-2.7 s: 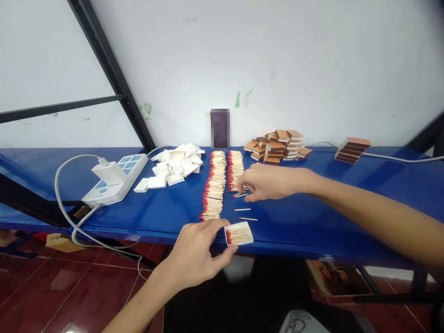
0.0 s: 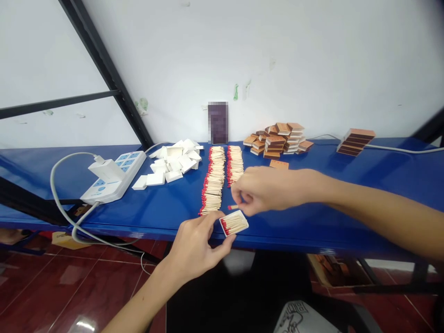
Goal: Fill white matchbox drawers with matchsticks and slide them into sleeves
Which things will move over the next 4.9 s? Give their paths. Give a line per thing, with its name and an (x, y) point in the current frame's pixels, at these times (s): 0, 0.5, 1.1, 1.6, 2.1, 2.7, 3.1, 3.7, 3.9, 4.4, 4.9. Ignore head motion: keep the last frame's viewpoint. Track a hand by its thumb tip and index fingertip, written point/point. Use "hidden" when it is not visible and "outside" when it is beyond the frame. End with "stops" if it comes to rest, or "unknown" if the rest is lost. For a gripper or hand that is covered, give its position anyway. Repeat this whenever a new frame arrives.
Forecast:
bunch of red-tipped matchsticks: hidden hidden hidden (237, 183) (238, 188) (239, 197) (240, 201) stops
right hand: (243, 209)/(243, 209) (243, 224)/(238, 218) (253, 191)/(249, 185) (240, 187)/(237, 184) (241, 190)/(242, 191) (240, 200)/(240, 201) (242, 202)/(242, 202) (244, 194)/(243, 194) (242, 194)/(244, 193) (246, 194)/(246, 196) (247, 201)/(246, 204)

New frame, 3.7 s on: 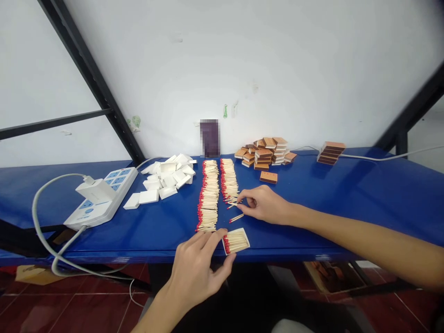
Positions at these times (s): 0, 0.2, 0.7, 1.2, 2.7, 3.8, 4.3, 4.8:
right hand: (240, 207)/(239, 207) (239, 207)/(240, 206) (242, 208)/(242, 210) (243, 215)/(243, 217) (245, 216)/(236, 220) (248, 215)/(242, 218) (244, 213)/(242, 214) (242, 212)/(239, 213)

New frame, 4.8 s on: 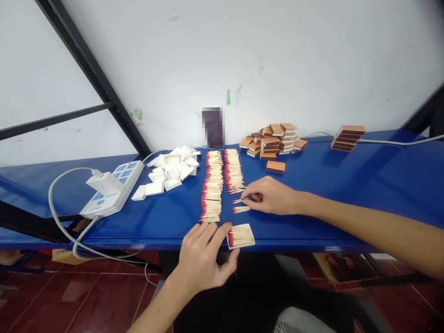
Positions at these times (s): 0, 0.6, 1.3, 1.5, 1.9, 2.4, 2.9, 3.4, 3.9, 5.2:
right hand: (246, 202)/(242, 204) (245, 202)/(242, 202) (249, 205)/(245, 206) (249, 203)/(244, 205) (247, 201)/(244, 204) (248, 192)/(246, 191) (247, 191)/(247, 193) (246, 194)/(242, 193) (247, 195)/(247, 197) (251, 195)/(245, 194)

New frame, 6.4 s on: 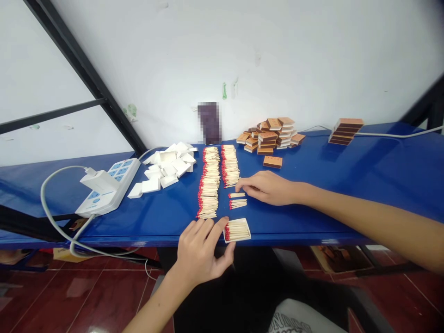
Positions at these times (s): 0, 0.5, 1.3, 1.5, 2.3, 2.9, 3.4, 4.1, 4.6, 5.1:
bunch of red-tipped matchsticks: (238, 202) (238, 202) (238, 201) (238, 201) (239, 204) (241, 203) (243, 202) (244, 199) (242, 199) (236, 228)
right hand: (244, 190)/(237, 194) (245, 186)/(240, 189) (238, 207)/(235, 196) (237, 210)/(234, 198) (239, 207)/(235, 208) (240, 205)/(236, 208) (243, 204)/(237, 208) (244, 202)/(238, 206) (242, 203)/(237, 205) (237, 236)/(231, 238)

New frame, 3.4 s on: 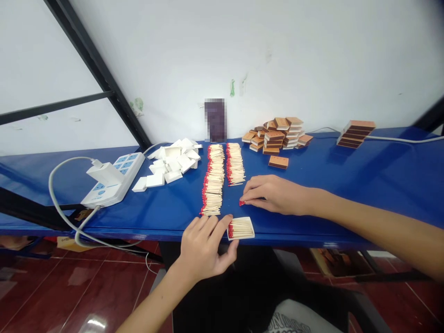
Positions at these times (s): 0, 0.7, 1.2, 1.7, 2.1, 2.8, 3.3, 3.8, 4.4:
bunch of red-tipped matchsticks: (248, 201) (248, 198) (248, 197) (241, 226) (240, 226) (241, 225) hidden hidden hidden
few red-tipped matchsticks: hidden hidden hidden (245, 198) (245, 198) (246, 198) (247, 198) (247, 206) (241, 223)
right hand: (248, 202)/(241, 206) (248, 201)/(242, 204) (247, 201)/(242, 204) (241, 233)/(235, 236) (246, 232)/(235, 232) (248, 227)/(252, 228) (248, 202)/(247, 201) (253, 206)/(255, 207) (250, 225)/(251, 225)

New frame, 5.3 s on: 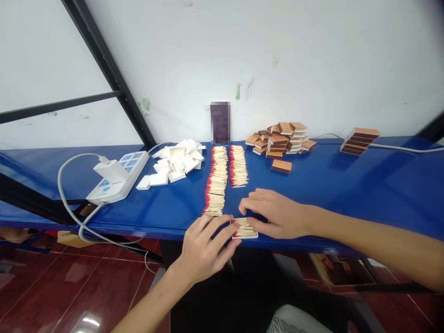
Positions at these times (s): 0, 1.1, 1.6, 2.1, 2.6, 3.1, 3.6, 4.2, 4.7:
right hand: (249, 221)/(247, 220) (249, 200)/(243, 197) (250, 194)/(242, 189) (248, 186)/(242, 185) (247, 189)/(243, 191) (249, 192)/(246, 194) (248, 193)/(243, 192) (247, 193)/(242, 189) (247, 191)/(240, 182)

